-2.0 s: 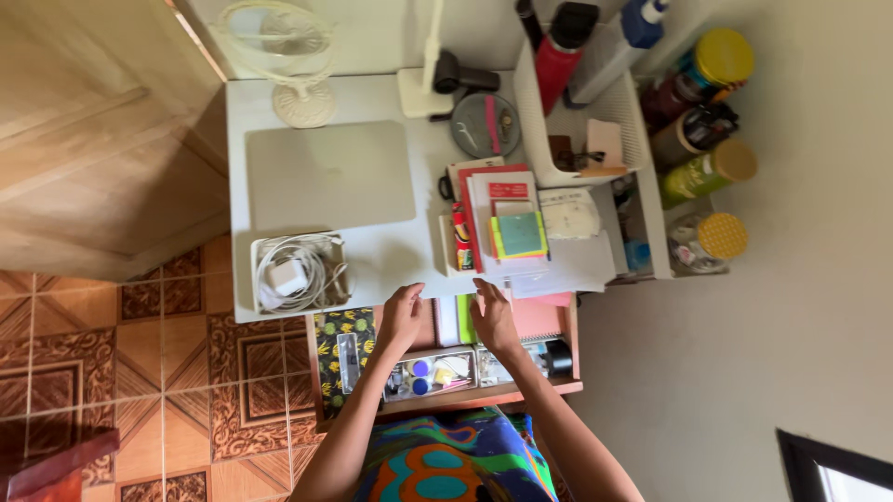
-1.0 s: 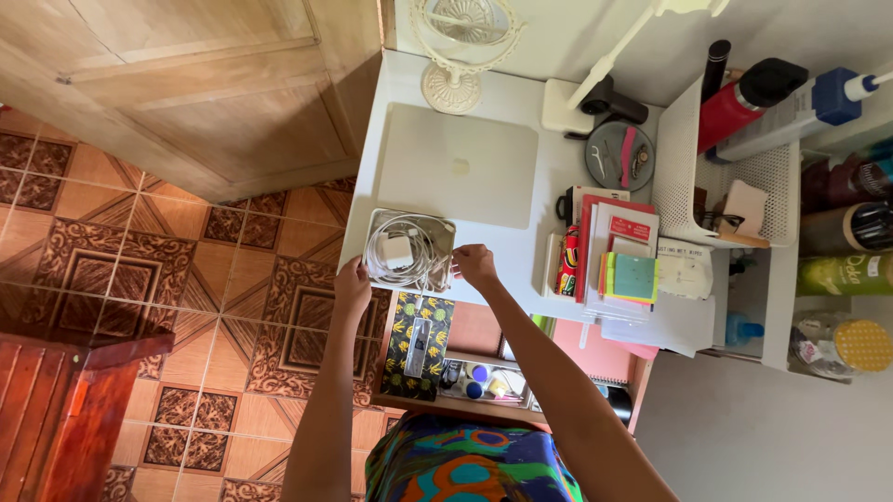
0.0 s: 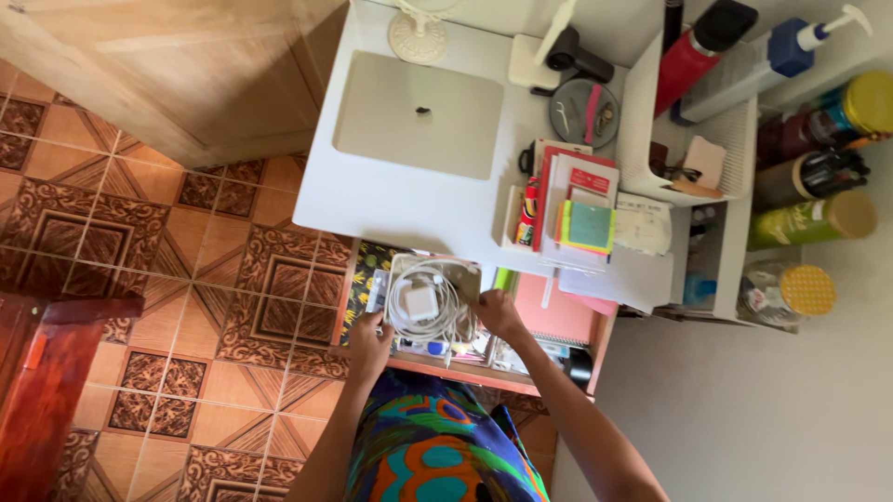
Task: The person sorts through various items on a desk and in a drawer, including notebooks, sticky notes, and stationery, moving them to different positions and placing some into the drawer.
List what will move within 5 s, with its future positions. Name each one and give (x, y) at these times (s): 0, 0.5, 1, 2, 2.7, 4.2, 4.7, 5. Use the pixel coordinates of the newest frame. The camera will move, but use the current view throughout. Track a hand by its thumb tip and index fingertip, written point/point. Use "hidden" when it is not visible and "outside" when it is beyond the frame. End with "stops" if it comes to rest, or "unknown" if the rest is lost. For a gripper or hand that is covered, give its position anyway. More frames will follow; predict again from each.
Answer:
tray with white charger and cables: (433, 297) (481, 318) (464, 288) (450, 285) (451, 282) (405, 229) (373, 200) (367, 198)
left hand: (387, 322)/(383, 312) (435, 329)/(438, 322) (428, 310)/(430, 310) (418, 319)/(417, 306) (419, 322)/(420, 302) (353, 247)/(352, 233) (328, 212)/(328, 212) (322, 205)/(322, 214)
right hand: (466, 299)/(478, 313) (508, 323)/(512, 329) (490, 292)/(497, 299) (477, 293)/(480, 300) (478, 290)/(479, 295) (446, 235)/(449, 243) (414, 201)/(418, 213) (415, 206)/(415, 214)

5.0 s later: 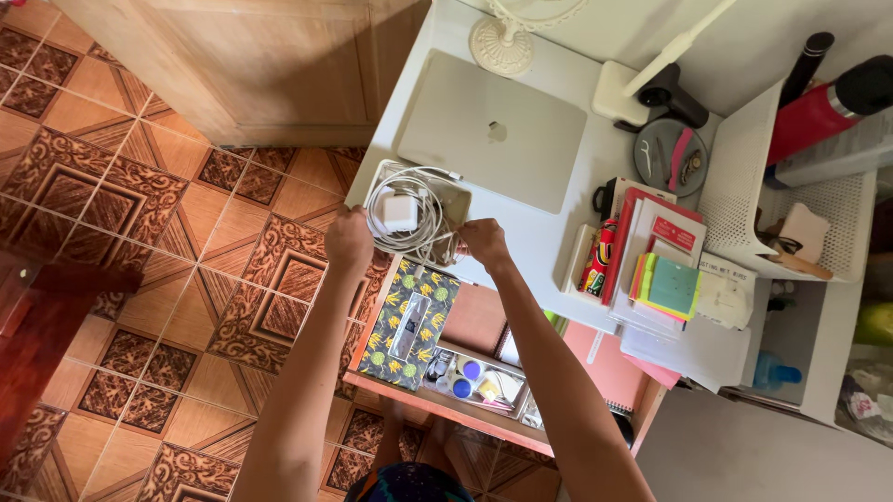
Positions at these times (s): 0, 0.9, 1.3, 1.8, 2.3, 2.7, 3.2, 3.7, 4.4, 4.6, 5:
left hand: (361, 212)/(359, 223) (453, 343)/(452, 335) (410, 379)/(379, 367) (437, 398)/(432, 395) (434, 403)/(424, 397) (436, 402)/(429, 396) (436, 401)/(430, 397) (436, 403)/(430, 395) (433, 397)/(430, 395) (429, 397)/(418, 402) (434, 326)/(429, 318)
right hand: (462, 231)/(459, 240) (483, 324)/(481, 318) (497, 381)/(492, 377) (513, 422)/(498, 426) (513, 432)/(504, 433) (506, 428)/(501, 430) (503, 430)/(497, 432) (501, 429)/(492, 428) (510, 420)/(494, 421) (494, 375)/(490, 375) (472, 297)/(480, 281)

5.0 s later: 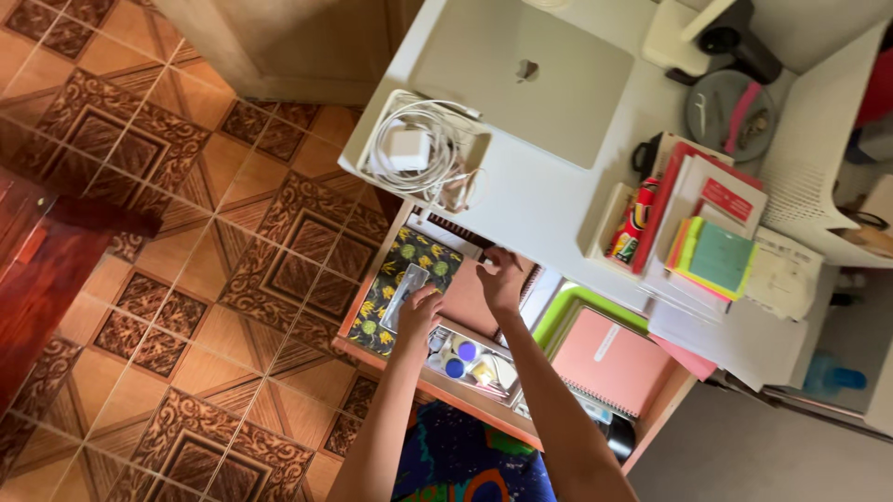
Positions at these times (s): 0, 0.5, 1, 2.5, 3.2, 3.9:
slim white box: (445, 238) (457, 246) (481, 295) (510, 231) stops
brown wide-tooth comb: (456, 230) (456, 230) (456, 230) (444, 248) (472, 265) (526, 190)
left hand: (437, 296)/(433, 288) (439, 294)/(443, 290) (479, 292)/(474, 281) (433, 287)/(423, 265) (438, 301)/(430, 286) (492, 204)/(491, 170)
right hand: (479, 269)/(490, 253) (484, 278)/(490, 260) (490, 339)/(506, 324) (456, 254)/(468, 240) (487, 288)/(495, 287) (556, 218)/(557, 203)

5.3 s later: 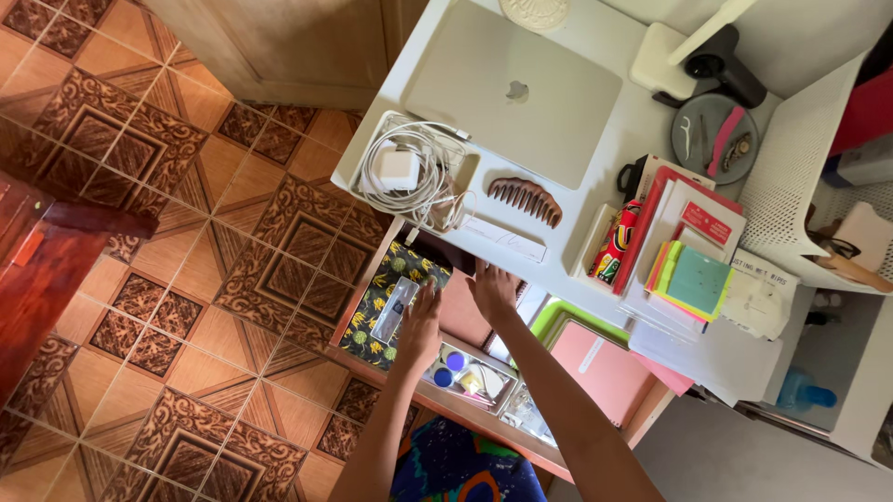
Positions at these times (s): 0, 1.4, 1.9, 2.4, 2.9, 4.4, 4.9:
dark brown leather wallet: (444, 254) (484, 270) (504, 332) (543, 221) (534, 195) (523, 227) (523, 227)
left hand: (427, 323)/(438, 284) (422, 326)/(437, 289) (461, 319)/(448, 304) (480, 230)/(466, 202) (473, 230)/(470, 201) (439, 333)/(446, 311) (442, 283)/(450, 257)
right hand: (467, 281)/(483, 250) (507, 287)/(511, 281) (513, 378)/(511, 372) (564, 266)/(564, 268) (554, 232)/(573, 221) (463, 270)/(496, 236) (468, 269)/(501, 237)

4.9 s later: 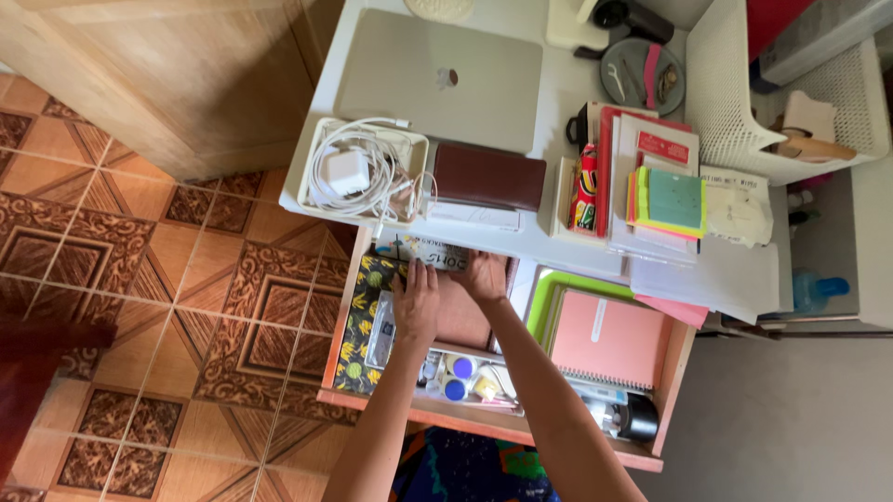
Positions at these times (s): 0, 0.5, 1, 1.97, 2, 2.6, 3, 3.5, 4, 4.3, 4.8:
printed DOMS pencil tin: (426, 254) (432, 257) (442, 262) (471, 270) (474, 270) (508, 298) (497, 347) (501, 270) (484, 185) (486, 183) (475, 204)
left hand: (427, 291)/(428, 262) (426, 260)/(404, 254) (429, 263)/(396, 245) (406, 259)/(410, 249) (406, 258)/(410, 249) (420, 280)/(419, 262) (458, 334)/(442, 315) (442, 289)/(435, 274) (438, 213)/(421, 175) (447, 209)/(443, 182) (439, 315)/(429, 301)
right hand: (449, 274)/(473, 233) (462, 277)/(482, 248) (478, 273)/(481, 265) (505, 277)/(504, 271) (508, 278)/(506, 272) (548, 328)/(545, 324) (545, 382)/(536, 375) (564, 285)/(550, 280) (526, 205)/(535, 197) (529, 204)/(550, 184) (471, 297)/(474, 293)

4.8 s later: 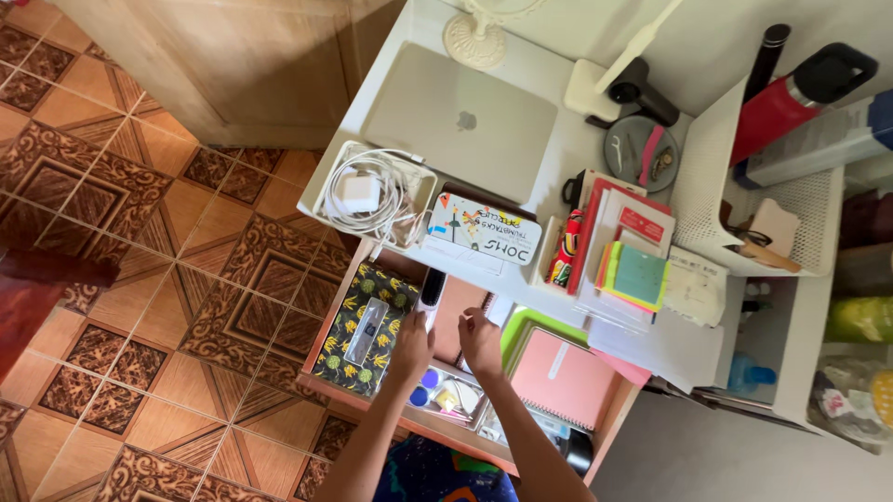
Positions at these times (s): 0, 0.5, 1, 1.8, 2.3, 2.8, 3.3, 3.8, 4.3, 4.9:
slim white box: (462, 257) (462, 257) (462, 257) (462, 257) (462, 257) (462, 257) (462, 257) (462, 257) (442, 326) (454, 329)
pink hairbrush with black bristles: (428, 301) (437, 305) (439, 309) (529, 299) (573, 171) (575, 160) (569, 158) (578, 163) stops
left hand: (431, 329)/(425, 314) (434, 335)/(420, 323) (445, 347)/(429, 344) (529, 362)/(516, 338) (557, 211)/(546, 206) (554, 171)/(558, 189) (551, 180)/(561, 185) (470, 264)/(474, 236) (441, 338)/(429, 324) (463, 340)/(454, 345)
right hand: (464, 320)/(468, 316) (443, 328)/(441, 312) (440, 331)/(445, 317) (530, 339)/(535, 318) (566, 197)/(568, 198) (563, 189)/(560, 194) (555, 193)/(555, 197) (545, 279)/(549, 271) (447, 341)/(456, 329) (466, 351)/(465, 341)

